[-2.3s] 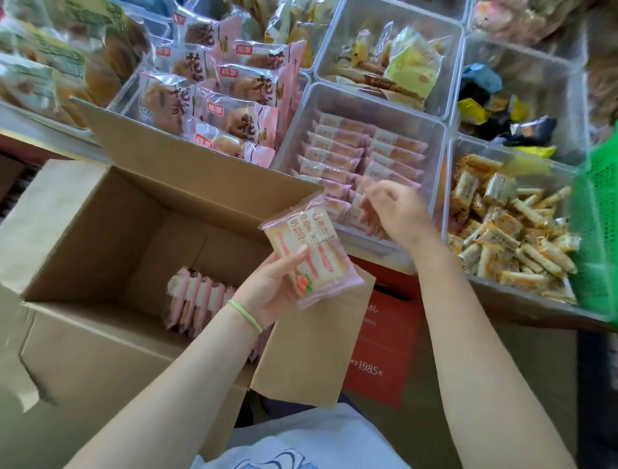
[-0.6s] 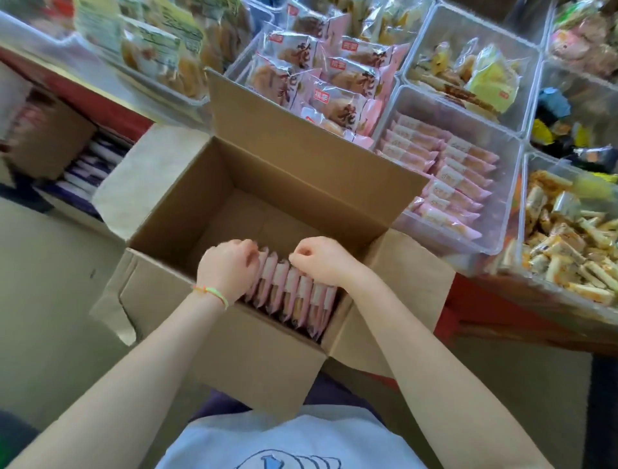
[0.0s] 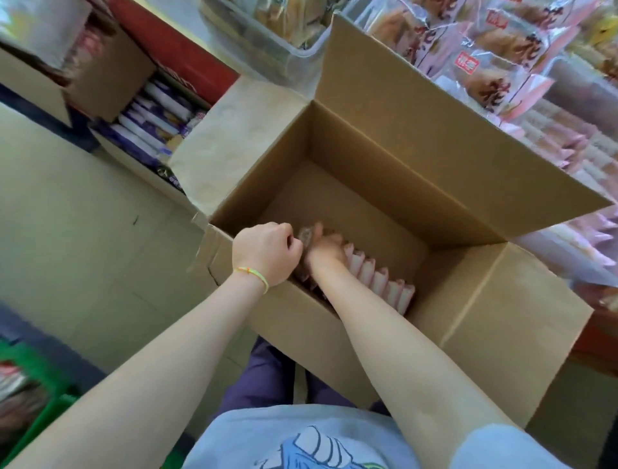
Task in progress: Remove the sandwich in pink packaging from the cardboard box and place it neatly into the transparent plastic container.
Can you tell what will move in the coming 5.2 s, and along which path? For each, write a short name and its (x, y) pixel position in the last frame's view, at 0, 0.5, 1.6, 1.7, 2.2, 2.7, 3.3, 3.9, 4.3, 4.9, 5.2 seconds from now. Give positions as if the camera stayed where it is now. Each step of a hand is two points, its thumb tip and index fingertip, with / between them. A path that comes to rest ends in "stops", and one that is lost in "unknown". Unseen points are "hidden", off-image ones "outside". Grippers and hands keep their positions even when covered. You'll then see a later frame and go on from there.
pink-wrapped sandwich: (319, 250) (319, 238) outside outside (543, 214) (546, 218) (551, 223) (560, 226) hidden hidden hidden
pink-wrapped sandwich: (305, 247) (310, 230) (532, 282) (529, 275) (508, 278) (502, 276) (502, 280) (506, 286) (502, 287) (493, 283) (499, 285)
left hand: (293, 234)/(285, 244) (291, 235)/(283, 245) (549, 244)/(547, 255) (537, 242)/(548, 256) (523, 246)/(521, 260) (519, 245)/(512, 258) (515, 250)/(512, 261) (520, 255)/(515, 265) (518, 255)/(510, 267) (508, 253)/(501, 263) (516, 253)/(507, 264)
right hand: (309, 249)/(326, 220) (308, 236)/(333, 206) outside outside (535, 214)/(520, 211) (517, 202)/(504, 205) (531, 198)/(536, 205) (523, 199)/(522, 183) (512, 191)/(497, 193) (508, 208)/(507, 193) (500, 193)/(491, 198)

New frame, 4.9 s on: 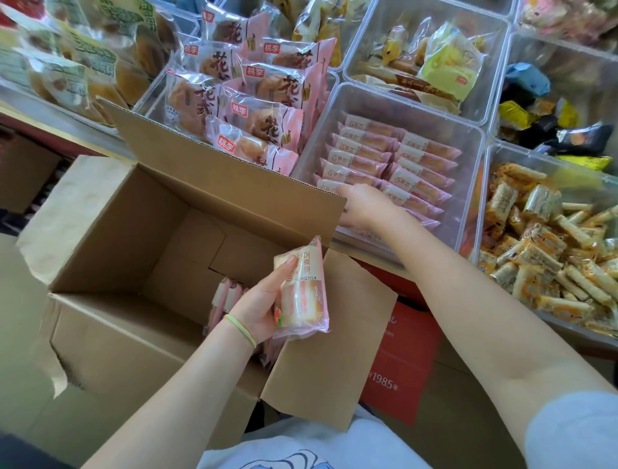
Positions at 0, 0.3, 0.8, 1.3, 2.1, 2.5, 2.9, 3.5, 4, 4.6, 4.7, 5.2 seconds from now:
pink-wrapped sandwich: (301, 290) (307, 290) (306, 285) (324, 283) (413, 203) (411, 214) (401, 218) (411, 227) (401, 228) (400, 225) (399, 226) (400, 212)
left hand: (297, 260)/(315, 269) (303, 259)/(320, 268) (302, 254)/(322, 264) (322, 262)/(334, 261) (391, 245)/(367, 241) (393, 237)/(391, 231) (406, 238)/(403, 223) (397, 235)/(392, 230) (381, 230)/(377, 231) (373, 232)/(372, 226) (373, 232)/(373, 228) (371, 226)/(362, 223)
right hand: (338, 215)/(339, 201) (327, 203)/(326, 209) (340, 179)/(350, 177) (371, 170)/(379, 194) (416, 217)/(418, 190) (423, 218)/(406, 220) (415, 229)/(408, 230) (419, 228)/(418, 223) (414, 247)/(408, 239) (419, 243)/(412, 242) (426, 244)/(417, 244) (430, 217)/(418, 211)

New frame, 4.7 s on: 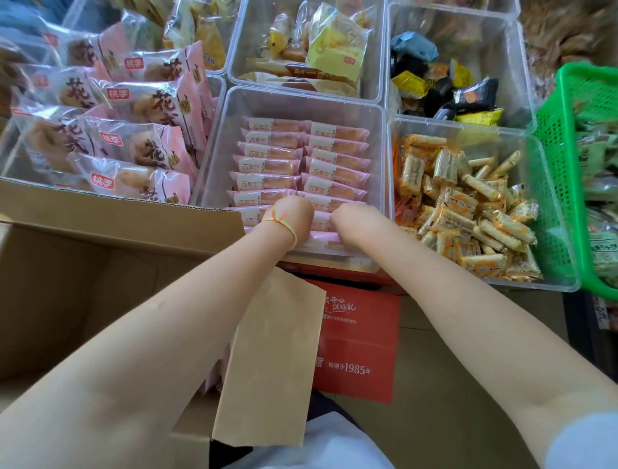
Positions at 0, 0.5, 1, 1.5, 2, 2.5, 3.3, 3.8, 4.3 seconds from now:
pink-wrapped sandwich: (323, 220) (320, 206) (313, 220) (331, 201) stops
pink-wrapped sandwich: hidden hidden hidden hidden hidden hidden (172, 329) (150, 368) (326, 231)
pink-wrapped sandwich: hidden hidden hidden hidden (159, 351) (164, 331) (147, 323) (123, 317) (225, 288)
left hand: (298, 233)/(299, 228) (292, 228)/(286, 226) (304, 233)/(301, 234) (202, 321)/(211, 320) (95, 378)/(97, 394) (92, 376)/(90, 394) (87, 378)/(79, 398) (76, 316)/(111, 302) (205, 267)/(234, 272)
right hand: (351, 233)/(342, 234) (349, 205)/(337, 200) (318, 209)/(306, 196) (237, 283)/(239, 301) (160, 343)/(182, 333) (162, 338)/(179, 313) (154, 341)/(168, 325) (97, 357)/(126, 315) (307, 257)/(314, 229)

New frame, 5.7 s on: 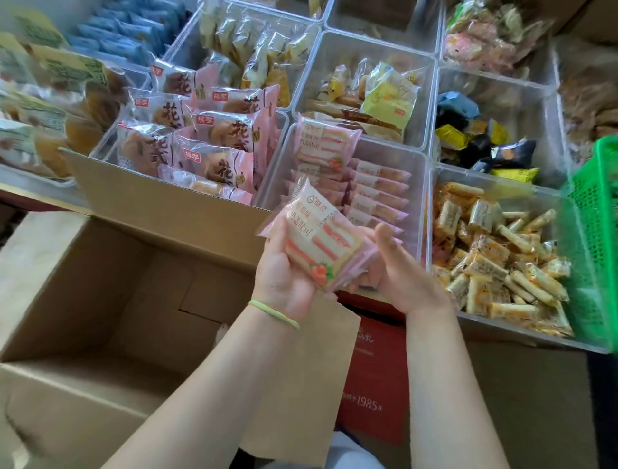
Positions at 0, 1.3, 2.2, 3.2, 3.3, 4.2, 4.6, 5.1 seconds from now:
pink-wrapped sandwich: (319, 237) (325, 145) stops
pink-wrapped sandwich: hidden (225, 387) (215, 375) (303, 268) (336, 248) (321, 167) (322, 158) (322, 158)
pink-wrapped sandwich: hidden (210, 382) (198, 360) (256, 256) (270, 253) (274, 223) (293, 208) (314, 186)
left hand: (286, 213)/(308, 217) (256, 248)/(268, 241) (138, 362)/(137, 378) (259, 255)/(281, 244) (273, 245)/(286, 238) (269, 212)/(271, 211) (281, 214)/(285, 215) (278, 237)/(276, 223)
right hand: (360, 227)/(328, 240) (301, 278)/(289, 306) (197, 346)/(209, 330) (296, 283)/(288, 273) (333, 263)/(325, 247) (355, 168)/(368, 173) (304, 219)/(313, 219) (334, 182)/(356, 168)

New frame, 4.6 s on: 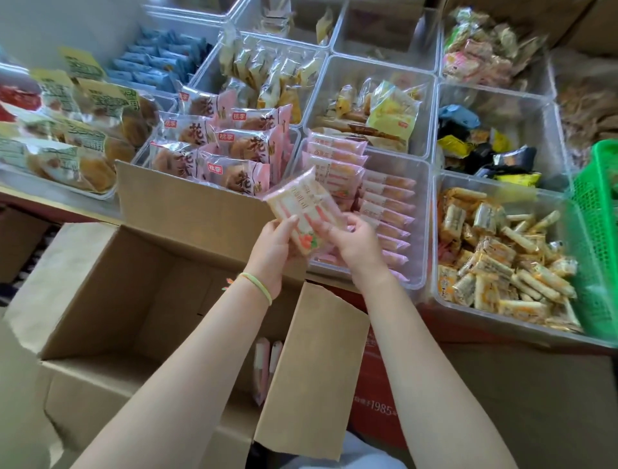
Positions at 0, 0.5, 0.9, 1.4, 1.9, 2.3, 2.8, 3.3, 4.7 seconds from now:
pink-wrapped sandwich: (306, 213) (324, 194) (325, 186) stops
pink-wrapped sandwich: (275, 360) (275, 360) (275, 360) (270, 375) (241, 358) (228, 329) (345, 243) (323, 202) (329, 192)
pink-wrapped sandwich: (261, 369) (261, 369) (261, 369) (252, 374) (218, 357) (179, 317) (274, 293) (274, 289) (322, 215)
left hand: (296, 216)/(299, 218) (293, 238)/(291, 226) (259, 285)/(270, 278) (181, 354)/(180, 361) (182, 348)/(181, 356) (190, 290)/(210, 281) (262, 263)/(287, 263) (261, 259)/(283, 260) (272, 286)/(277, 284)
right hand: (317, 221)/(324, 221) (343, 188)/(363, 175) (313, 279)/(302, 291) (257, 355)/(267, 342) (227, 343)/(244, 332) (243, 285)/(223, 296) (353, 268)/(360, 254) (351, 198)/(362, 199) (340, 219)/(348, 224)

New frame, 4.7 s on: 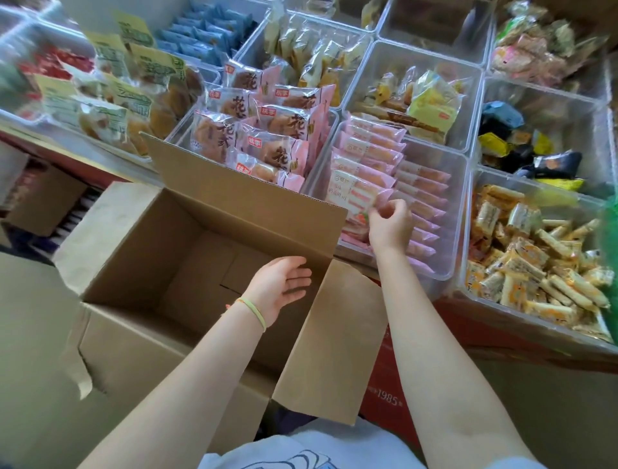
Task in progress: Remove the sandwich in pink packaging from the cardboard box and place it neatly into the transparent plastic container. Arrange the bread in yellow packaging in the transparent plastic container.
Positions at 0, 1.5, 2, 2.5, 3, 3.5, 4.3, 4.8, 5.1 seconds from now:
pink-wrapped sandwich: (355, 197) hidden (126, 130) hidden hidden hidden hidden hidden hidden
yellow bread packet: (60, 102) (60, 102) (60, 102) (55, 102) (72, 110) (70, 105) (62, 100) (66, 102) (66, 102)
yellow bread packet: (89, 82) (89, 82) (89, 82) (89, 82) (89, 82) (92, 85) (79, 78) (79, 72) (93, 76)
yellow bread packet: (132, 102) (132, 102) (132, 102) (132, 102) (132, 102) (132, 102) (132, 102) (111, 91) (115, 91)
left hand: (301, 261)/(305, 260) outside outside/(17, 147) (31, 99)/(48, 85) (56, 103)/(62, 99) (50, 95)/(51, 96) (61, 89)/(70, 80) (54, 50)/(70, 66) (92, 63)/(103, 35)
right hand: (372, 204)/(380, 209) (22, 257)/(26, 260) (45, 161)/(43, 164) (36, 95)/(46, 87) (79, 99)/(75, 96) (82, 100)/(84, 99) (111, 117)/(113, 116) (78, 48)/(104, 80) (132, 43)/(148, 26)

